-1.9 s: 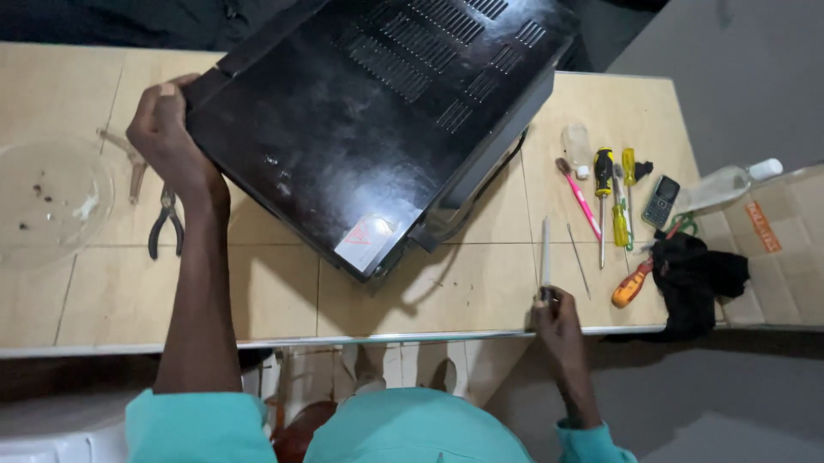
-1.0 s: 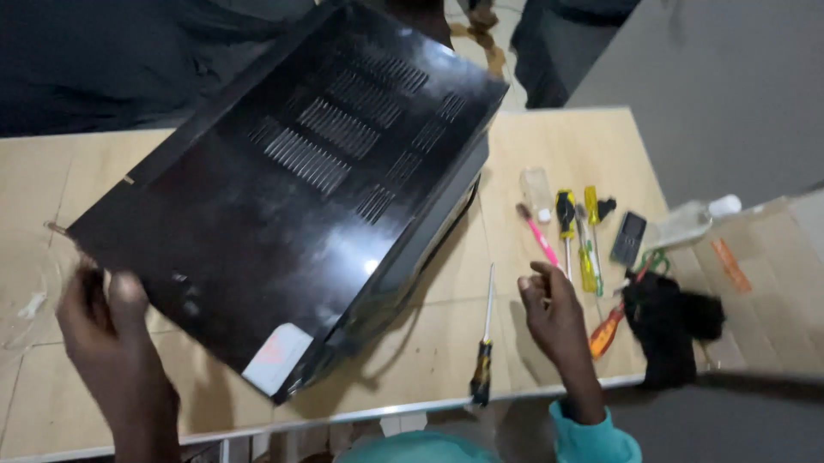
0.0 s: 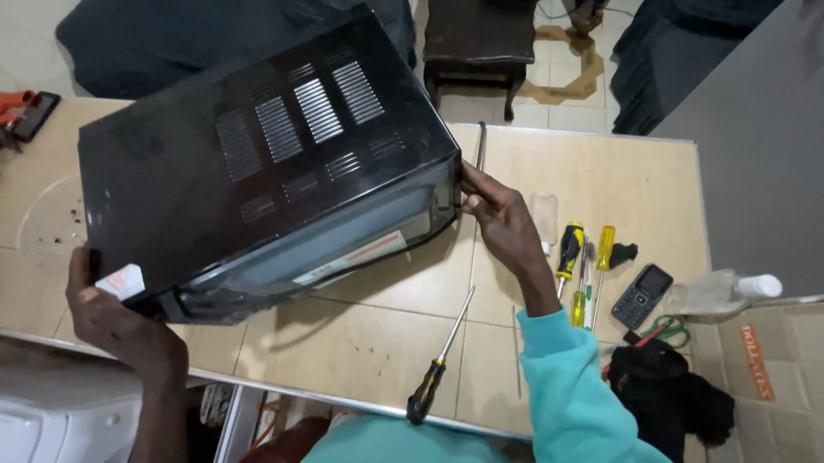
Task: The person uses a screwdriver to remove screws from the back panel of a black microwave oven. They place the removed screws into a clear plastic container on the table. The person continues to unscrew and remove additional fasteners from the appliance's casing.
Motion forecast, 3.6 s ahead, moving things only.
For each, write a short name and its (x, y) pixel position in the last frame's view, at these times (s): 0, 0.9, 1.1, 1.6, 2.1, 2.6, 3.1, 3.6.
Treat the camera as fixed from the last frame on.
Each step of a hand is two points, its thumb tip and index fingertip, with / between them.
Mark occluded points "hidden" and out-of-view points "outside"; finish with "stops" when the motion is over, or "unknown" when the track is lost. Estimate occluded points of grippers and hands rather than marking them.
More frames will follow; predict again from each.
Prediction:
black microwave oven: (270, 174) (264, 186) (264, 185) (264, 194) (274, 181) (243, 202) (214, 215) (229, 200)
long screwdriver with black and yellow handle: (438, 361) (434, 369) (444, 362) (494, 297) (472, 240) (457, 290) (435, 373) (432, 363)
left hand: (84, 294)/(80, 253) (74, 293)/(69, 262) (79, 289)/(84, 246) (55, 292)/(62, 243) (37, 292)/(46, 238) outside/(42, 226) (26, 283)/(44, 239) (16, 284)/(37, 246)
right hand: (466, 195)/(461, 158) (426, 355)/(453, 374) (434, 367)/(451, 377) (465, 287)/(481, 282) (452, 242)/(457, 215) (437, 281)/(450, 260) (434, 376)/(443, 360) (428, 368)/(433, 356)

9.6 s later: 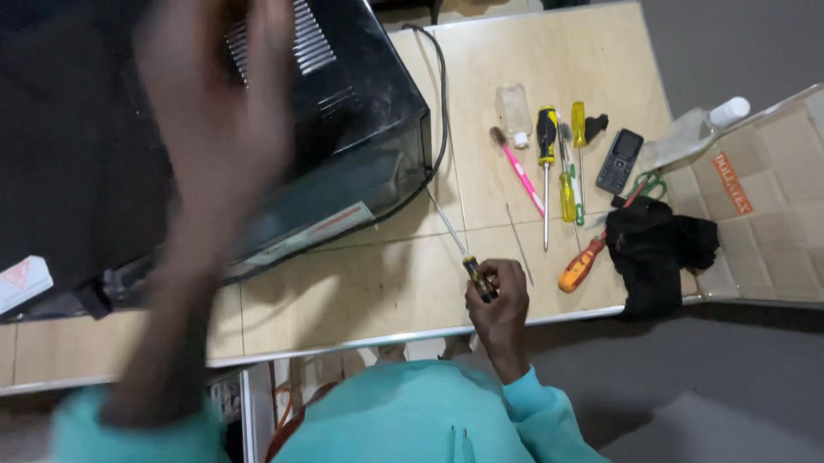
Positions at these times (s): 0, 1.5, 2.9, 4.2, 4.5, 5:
right hand: (471, 282)/(479, 271) (497, 287)/(490, 288) (472, 308)/(498, 290) (498, 291)/(501, 289) (476, 305)/(505, 282) (477, 313)/(507, 279)

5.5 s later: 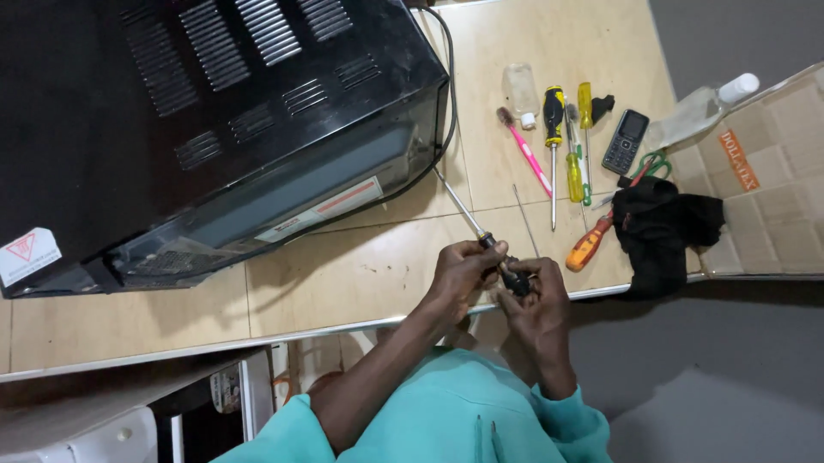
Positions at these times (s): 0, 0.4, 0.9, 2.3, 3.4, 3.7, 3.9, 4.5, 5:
long screwdriver with black and yellow handle: (485, 238) (481, 240) (481, 239) (477, 243) (443, 277) (452, 252) (456, 256) (498, 278) (523, 249)
left hand: (509, 243)/(500, 250) (505, 246)/(497, 252) (501, 252)/(498, 252) (483, 263)/(496, 248) (371, 258)/(375, 256) (335, 269)/(342, 267) (325, 274)/(336, 271) (456, 234)/(440, 186) (459, 203)/(449, 180)
right hand: (496, 286)/(520, 257) (491, 288)/(513, 281) (498, 287)/(519, 278) (499, 269)/(503, 263) (467, 289)/(468, 276) (477, 261)/(478, 244) (482, 266)/(481, 252) (525, 303)/(502, 304) (554, 264)/(534, 271)

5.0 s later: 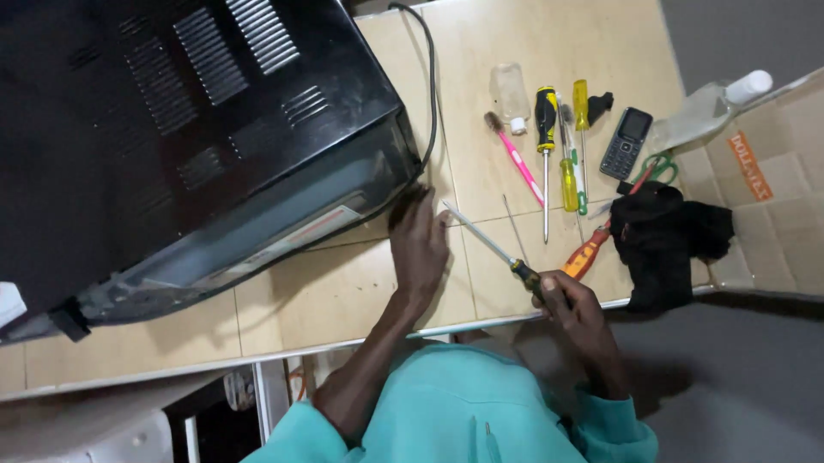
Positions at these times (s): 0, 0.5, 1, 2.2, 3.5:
long screwdriver with black and yellow handle: (514, 264) (503, 283) (496, 287) (481, 280) (490, 278)
small metal screw: hidden (417, 237) (414, 233) (396, 247) (447, 209)
left hand: (445, 218)/(434, 193) (405, 243)/(408, 232) (406, 233)/(409, 223) (389, 243)/(392, 235) (466, 130)/(477, 112)
right hand: (545, 281)/(526, 287) (532, 291)/(515, 293) (523, 300)/(508, 297) (489, 298)/(490, 283) (498, 299)/(494, 297)

